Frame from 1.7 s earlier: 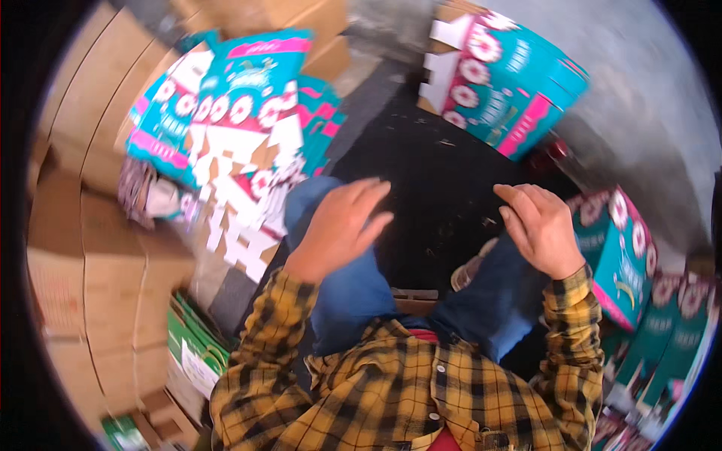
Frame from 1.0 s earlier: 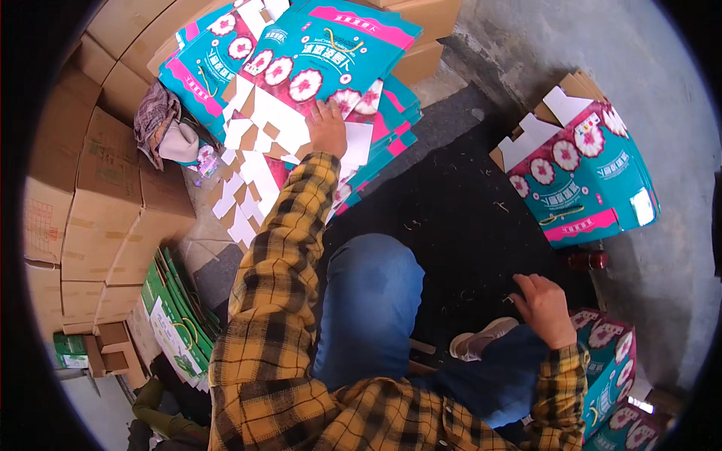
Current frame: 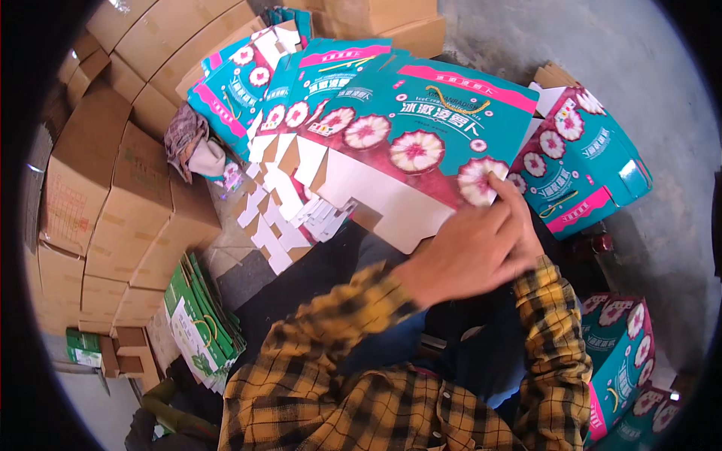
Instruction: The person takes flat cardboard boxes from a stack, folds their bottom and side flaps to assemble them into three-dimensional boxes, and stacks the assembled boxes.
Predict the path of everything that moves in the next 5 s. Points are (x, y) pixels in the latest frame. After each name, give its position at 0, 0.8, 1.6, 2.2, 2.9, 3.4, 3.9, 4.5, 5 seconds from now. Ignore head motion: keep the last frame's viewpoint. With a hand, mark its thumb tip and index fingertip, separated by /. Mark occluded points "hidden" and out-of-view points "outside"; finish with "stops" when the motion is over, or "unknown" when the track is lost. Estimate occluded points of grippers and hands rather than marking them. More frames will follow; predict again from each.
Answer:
teal and pink printed cardboard box: (429, 141) (515, 187) (519, 227) (521, 243) (533, 252) (532, 248) (529, 259) (535, 263) (542, 269)
left hand: (522, 259)/(514, 224) (425, 108)/(437, 107) (486, 183)/(488, 187) (486, 235)/(498, 202) (490, 248)/(509, 214) (494, 248)/(511, 218) (490, 259)/(502, 226) (483, 335)/(491, 304) (467, 317)/(486, 295)
right hand: (498, 175)/(486, 166) (554, 248)/(537, 243) (539, 215)/(539, 203) (553, 213)/(572, 193) (569, 202)/(592, 178) (492, 309)/(514, 299) (481, 327)/(485, 317) (493, 293)/(498, 286) (596, 228)/(597, 224)

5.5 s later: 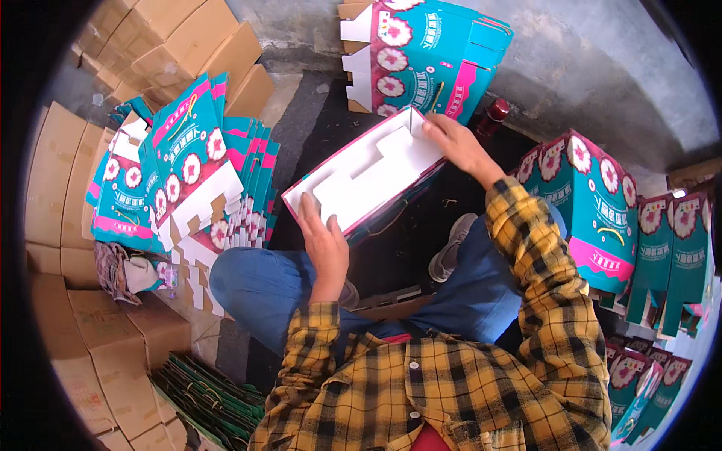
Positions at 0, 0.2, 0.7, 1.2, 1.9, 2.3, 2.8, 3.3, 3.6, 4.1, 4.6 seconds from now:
teal and pink printed cardboard box: (367, 175) (370, 173) (367, 176) (386, 200) (388, 157) (400, 186) (391, 192) stops
left hand: (334, 211)/(322, 195) (358, 221)/(346, 196) (346, 215)/(323, 191) (304, 193)/(323, 196) (294, 188)/(314, 185) (325, 199)/(327, 197) (345, 204)/(333, 203) (338, 200)/(330, 210) (324, 201)/(324, 212) (354, 218)/(336, 199) (335, 203)/(328, 205)
right hand: (425, 123)/(425, 131) (413, 192)/(398, 160) (405, 174)/(403, 156) (456, 131)/(444, 157) (463, 135)/(452, 135) (464, 147)/(458, 156) (434, 157)/(439, 157) (444, 150)/(460, 131) (443, 173)/(444, 142) (456, 151)/(477, 154) (444, 175)/(458, 143)

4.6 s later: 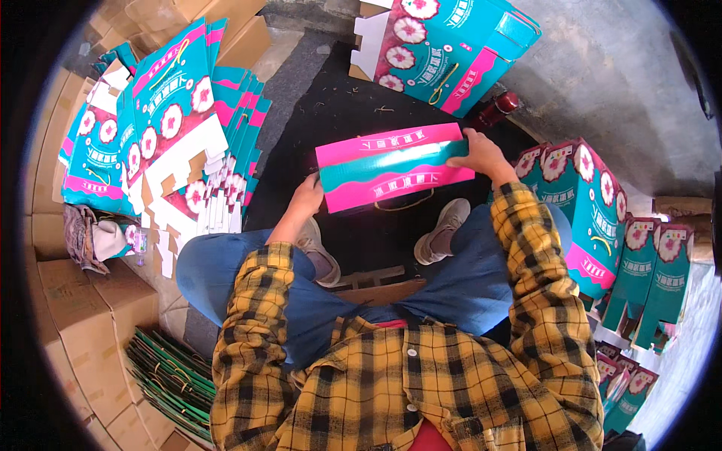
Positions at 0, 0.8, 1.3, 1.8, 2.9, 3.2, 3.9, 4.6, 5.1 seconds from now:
teal and pink printed cardboard box: (395, 169) (451, 110) (649, 215) (622, 221) stops
teal and pink printed cardboard box: (169, 107) (169, 107) (169, 107) (169, 107) (169, 107) (169, 107) (163, 120) (164, 121) (154, 144)
left hand: (329, 172)/(320, 172) (342, 138)/(349, 135) (584, 214)/(588, 167) (569, 252)/(587, 213) (445, 301)/(464, 283) (267, 216)/(272, 195) (236, 138)/(211, 123) (222, 130)/(208, 118) (239, 138)/(233, 134)
right hand: (449, 158)/(467, 128) (534, 117)/(570, 105) (659, 295)/(660, 289) (622, 294)/(624, 292) (499, 239)/(502, 219) (476, 213)/(473, 192) (454, 189)/(452, 171) (449, 193)/(446, 175) (294, 88)/(295, 103)

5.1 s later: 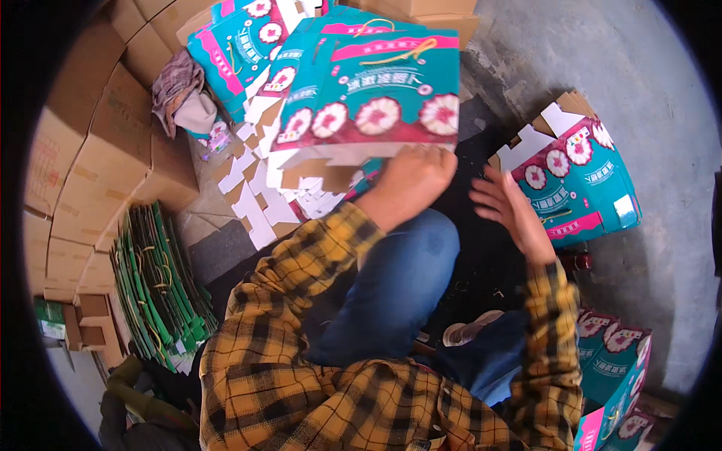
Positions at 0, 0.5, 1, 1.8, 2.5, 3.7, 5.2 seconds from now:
teal and pink printed cardboard box: (372, 101) (422, 138) (561, 196) (524, 262) (533, 272) (531, 270) (501, 257)
left hand: (437, 166)/(437, 160) (358, 206)/(347, 157) (459, 189)/(498, 178) (482, 255)/(489, 233) (461, 298)/(503, 279) (497, 325)/(511, 303) (465, 286)/(473, 261)
right hand: (505, 171)/(483, 173) (536, 159)/(523, 156) (647, 235)/(638, 219) (542, 244)/(538, 239) (567, 238)/(566, 236) (560, 242)/(557, 237) (514, 276)/(520, 254)

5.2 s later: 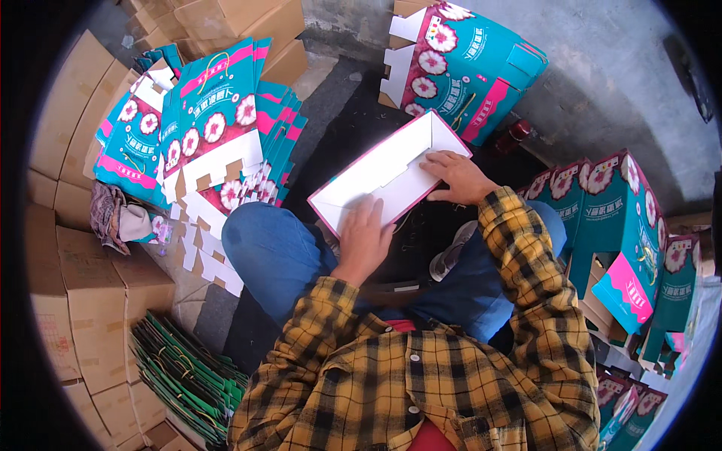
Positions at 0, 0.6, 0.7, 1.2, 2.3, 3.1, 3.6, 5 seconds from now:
teal and pink printed cardboard box: (389, 175) (390, 201) (403, 206) (398, 143) (403, 193) (402, 197) (416, 197) (414, 192)
left hand: (386, 221)/(376, 195) (323, 191)/(341, 191) (326, 197)/(339, 197) (303, 180)/(321, 173) (349, 193)/(347, 202) (333, 192)/(330, 189) (361, 221)/(350, 202) (341, 194)/(348, 204)
right hand: (435, 184)/(428, 161) (474, 135)/(465, 148) (466, 148)/(458, 158) (491, 133)/(476, 138) (451, 139)/(453, 158) (450, 188)/(454, 151) (475, 152)/(489, 155) (458, 193)/(471, 177)

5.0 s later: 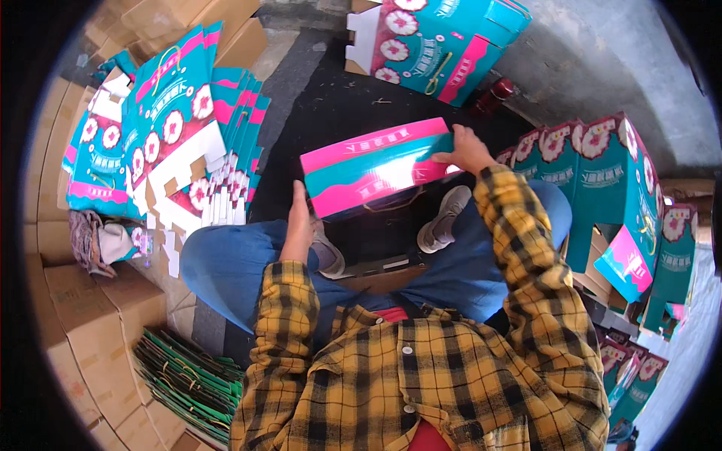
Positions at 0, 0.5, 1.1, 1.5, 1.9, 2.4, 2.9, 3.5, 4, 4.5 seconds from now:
teal and pink printed cardboard box: (381, 167) (381, 134) (686, 226) (663, 231) (650, 247) stops
left hand: (303, 181)/(313, 188) (297, 172)/(309, 169) (602, 202)/(619, 142) (610, 246)/(643, 200) (518, 190)/(538, 168) (482, 178)/(486, 160) (466, 177)/(470, 158) (476, 187)/(481, 168) (508, 227)/(513, 206) (528, 269)/(532, 249)
right hand: (430, 161)/(442, 141) (445, 128)/(476, 107) (664, 288)/(682, 283) (640, 288)/(655, 299) (571, 306)/(583, 309) (451, 278)/(458, 269) (448, 287)/(451, 280) (510, 266)/(495, 267) (519, 272)/(507, 265) (529, 266)/(519, 257)

